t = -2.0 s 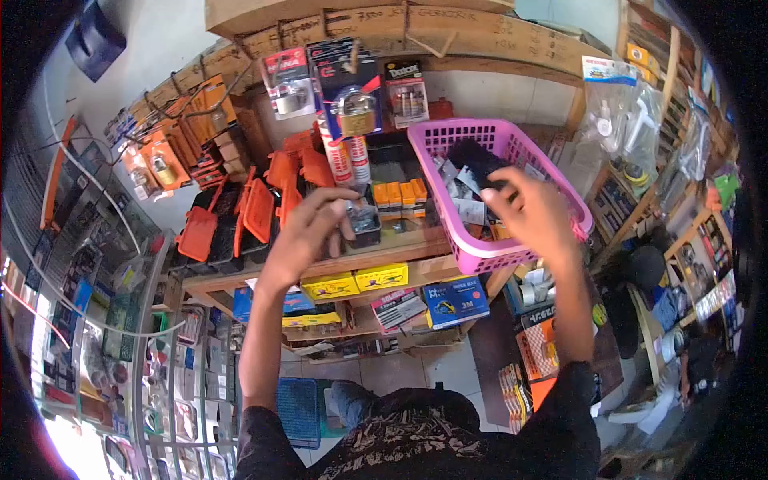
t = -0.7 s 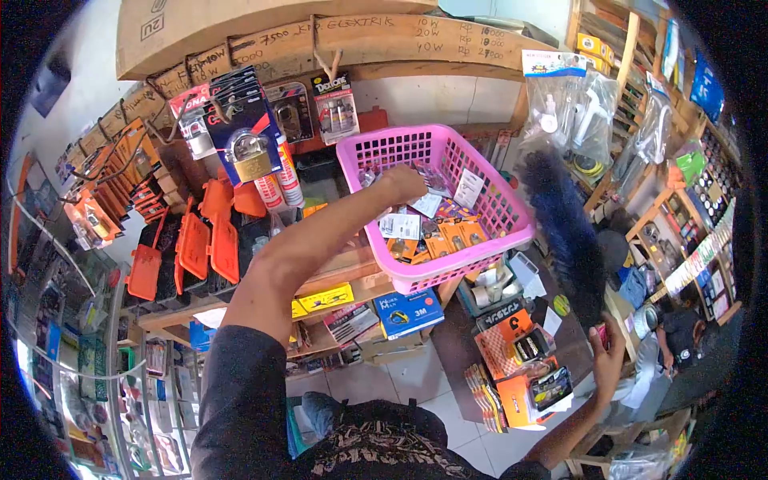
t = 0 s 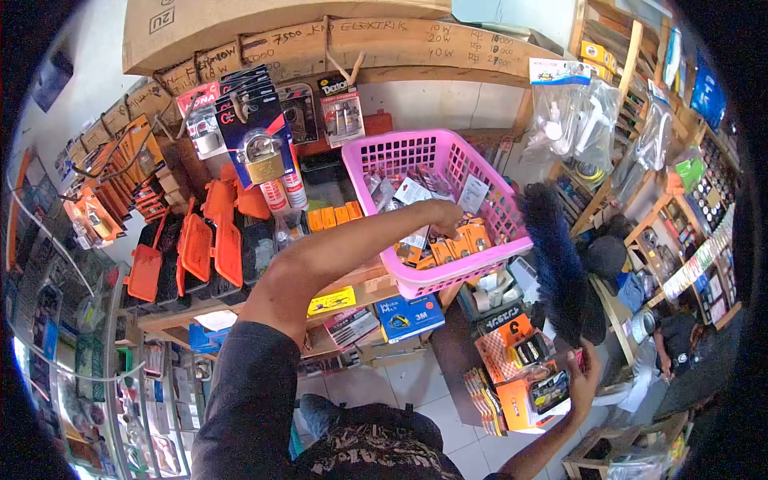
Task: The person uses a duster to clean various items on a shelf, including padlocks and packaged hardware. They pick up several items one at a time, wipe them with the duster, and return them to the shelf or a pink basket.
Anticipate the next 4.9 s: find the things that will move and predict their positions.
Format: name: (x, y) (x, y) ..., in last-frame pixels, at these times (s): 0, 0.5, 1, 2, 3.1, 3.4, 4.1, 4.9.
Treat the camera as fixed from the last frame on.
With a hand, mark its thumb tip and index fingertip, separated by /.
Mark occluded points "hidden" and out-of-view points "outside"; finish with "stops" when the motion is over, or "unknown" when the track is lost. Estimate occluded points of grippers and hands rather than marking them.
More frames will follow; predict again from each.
black feather duster with pink handle: (559, 264) (559, 252) (371, 299) (283, 347) (290, 316) (289, 341) (315, 323) (331, 313)
brass padlock on orange card: (460, 230) (416, 179) (294, 333) (247, 316) (260, 300) (263, 296) (234, 294) (272, 366)
left hand: (453, 242)/(443, 232) (404, 171)/(401, 169) (268, 312)/(288, 308) (210, 317)/(239, 298) (226, 295)/(260, 271) (215, 291)/(253, 270) (199, 283)/(238, 262) (251, 351)/(267, 348)
right hand: (569, 356)/(579, 340) (566, 347)/(575, 332) (464, 367)/(463, 358) (361, 397)/(370, 396) (360, 388)/(366, 384) (367, 398)/(379, 394) (380, 393)/(393, 392) (386, 384)/(384, 386)

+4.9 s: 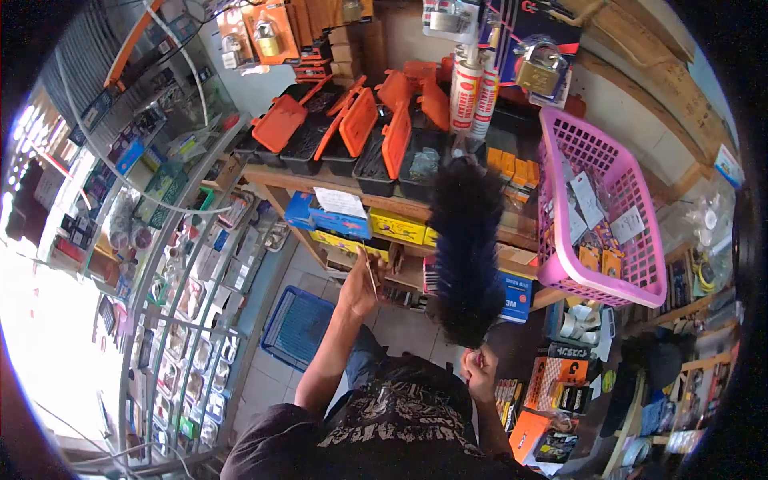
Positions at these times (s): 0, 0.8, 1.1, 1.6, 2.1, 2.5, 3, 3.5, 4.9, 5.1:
black feather duster with pink handle: (466, 254) (385, 286) (411, 273) (395, 284) (422, 306) (644, 202) (608, 185) (624, 197) stops
brass padlock on orange card: (371, 274) (355, 256) (349, 248) (371, 247) (392, 246) (407, 245) (362, 204) (268, 14) outside outside
left hand: (359, 248)/(376, 253) (328, 229)/(364, 214) (332, 226)/(370, 209) (355, 226)/(391, 209) (361, 227)/(399, 218) (397, 237)/(411, 231) (340, 170)/(354, 181) outside (279, 37)/outside (280, 39)/outside
right hand: (470, 351)/(465, 351) (434, 364)/(441, 365) (442, 359)/(449, 361) (443, 363)/(448, 365) (511, 380)/(526, 383) (658, 288)/(670, 274) (620, 201)/(636, 174) (273, 22)/(274, 37) outside/(377, 5) (368, 12)/(384, 19)

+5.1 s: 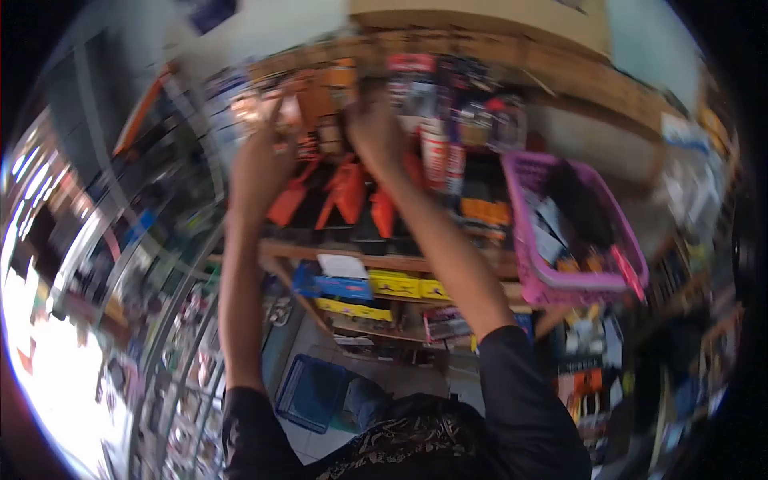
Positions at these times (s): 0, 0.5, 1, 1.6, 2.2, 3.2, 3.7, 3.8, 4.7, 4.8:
black feather duster with pink handle: (581, 210) (581, 210) (581, 210) (581, 210) (585, 207) (459, 298) (412, 307) (404, 308) (402, 313) (398, 327)
brass padlock on orange card: hidden hidden (552, 211) (518, 254) (524, 265) (415, 315) (392, 318) (390, 319) (350, 324) (337, 330)
left hand: (292, 130)/(281, 89) (456, 254)/(463, 222) (513, 236)/(512, 224) (497, 235)/(533, 251) (505, 232)/(542, 264) (408, 290)/(443, 308) (366, 311)/(382, 297) (360, 311)/(377, 297) (309, 307)/(356, 297) (297, 308)/(343, 293)
right hand: (352, 103)/(364, 106) (554, 230)/(559, 229) (567, 222)/(574, 218) (510, 304)/(519, 292) (605, 245)/(615, 234) (539, 336)/(547, 339) (499, 339)/(502, 339) (494, 339)/(496, 339) (478, 345)/(482, 347) (479, 345)/(484, 347)

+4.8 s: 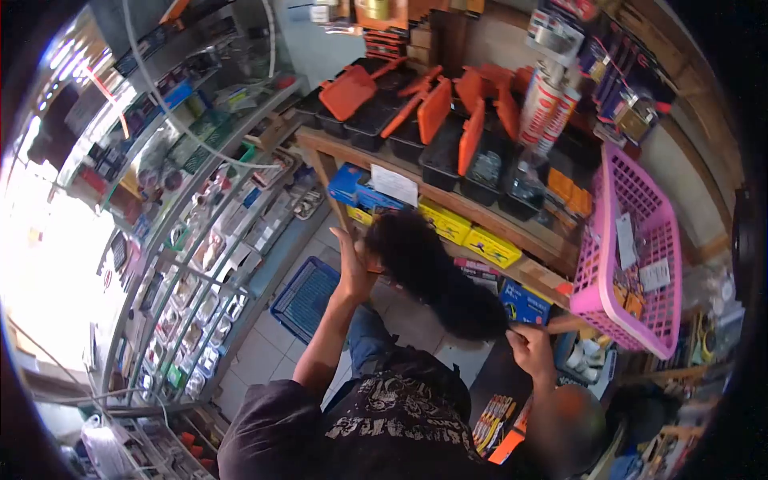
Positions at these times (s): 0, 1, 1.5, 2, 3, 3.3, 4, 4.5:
black feather duster with pink handle: (434, 276) (365, 251) (344, 277) (375, 247) (384, 268) (403, 248) (400, 247) (398, 279)
brass padlock on orange card: (370, 262) (300, 239) (257, 224) (280, 216) (321, 201) (338, 229) (338, 228) hidden
left hand: (333, 224)/(389, 219) (269, 236)/(308, 204) (271, 240)/(291, 213) (306, 232)/(336, 211) (304, 217)/(348, 193) (313, 217)/(349, 195) (324, 217)/(354, 198) (336, 220)/(370, 203)
right hand: (509, 332)/(511, 335) (441, 309)/(444, 312) (426, 323)/(423, 321) (440, 322)/(443, 332) (451, 334)/(459, 343) (453, 325)/(459, 335) (447, 325)/(453, 338) (477, 341)/(476, 351)

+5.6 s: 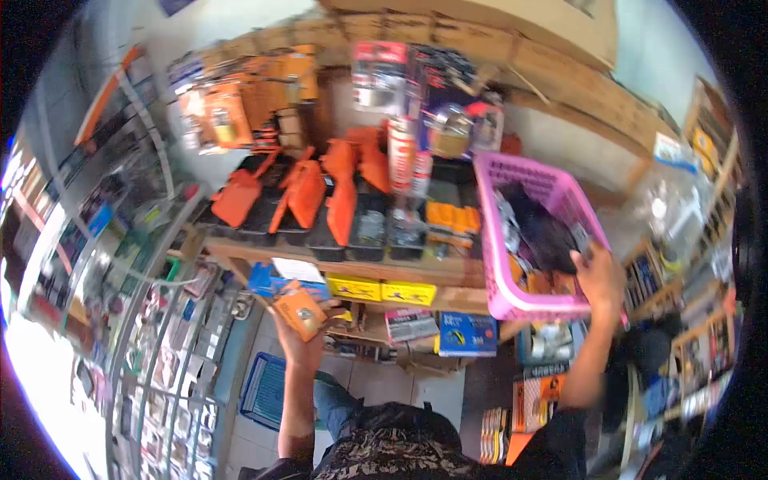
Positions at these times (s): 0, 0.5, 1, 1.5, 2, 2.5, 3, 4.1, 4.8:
brass padlock on orange card: (301, 311) (324, 318) (208, 121) (214, 102) (265, 100) (294, 81) stops
brass padlock on orange card: hidden hidden hidden hidden hidden hidden hidden (551, 276) (489, 250)
left hand: (266, 307)/(299, 284) (284, 302)/(338, 286) (191, 146)/(219, 165) (192, 113)/(214, 132) (254, 121)/(274, 140) (282, 103)/(295, 110) (313, 158)/(325, 164) (519, 248)/(514, 239) (485, 259)/(500, 261)
right hand: (580, 252)/(590, 242) (356, 333)/(360, 321) (234, 125)/(227, 150) (235, 96)/(223, 115) (292, 102)/(283, 119) (309, 85)/(312, 91) (340, 200)/(347, 185) (554, 269)/(555, 254) (605, 273)/(608, 255)

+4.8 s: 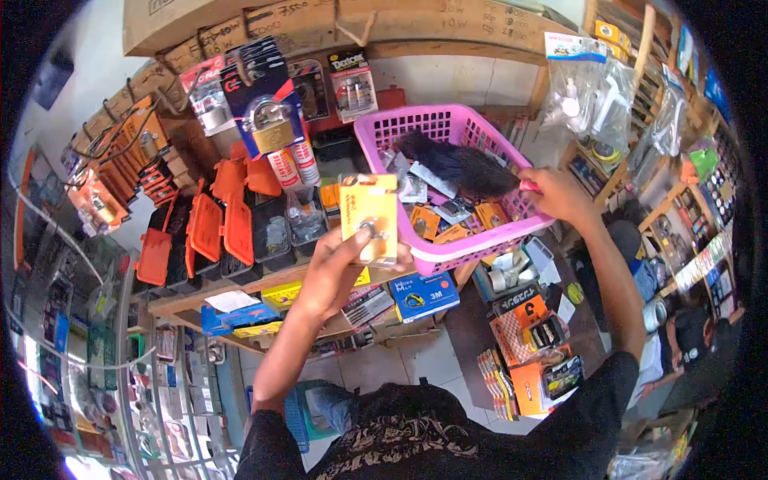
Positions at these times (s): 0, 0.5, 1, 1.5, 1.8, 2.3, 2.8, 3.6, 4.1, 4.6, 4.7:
black feather duster with pink handle: (462, 166) (461, 217) (283, 339) (230, 364) (217, 377) (226, 375) (237, 341) (232, 367) (227, 394) (225, 384) (225, 407)
brass padlock on orange card: (368, 221) (311, 310) (261, 362) (225, 400) (217, 411) (199, 400) (182, 388) (175, 381) (169, 382) (162, 382) (160, 383)
left hand: (364, 232)/(388, 226) (285, 315)/(319, 300) (274, 358)/(287, 347) (231, 396)/(228, 381) (200, 397)/(213, 384) (179, 392)/(196, 388) (165, 388)/(177, 377) (173, 389)/(176, 368) (176, 397)/(176, 373) (192, 399)/(195, 380) (173, 407)/(170, 392)
right hand: (529, 190)/(525, 172) (579, 266)/(573, 247) (389, 355)/(370, 340) (314, 384)/(293, 373) (283, 392)/(267, 379) (280, 385)/(270, 375) (300, 381)/(297, 366) (297, 407)/(289, 392) (292, 425)/(285, 411) (290, 423)/(288, 410) (290, 431)/(283, 419)

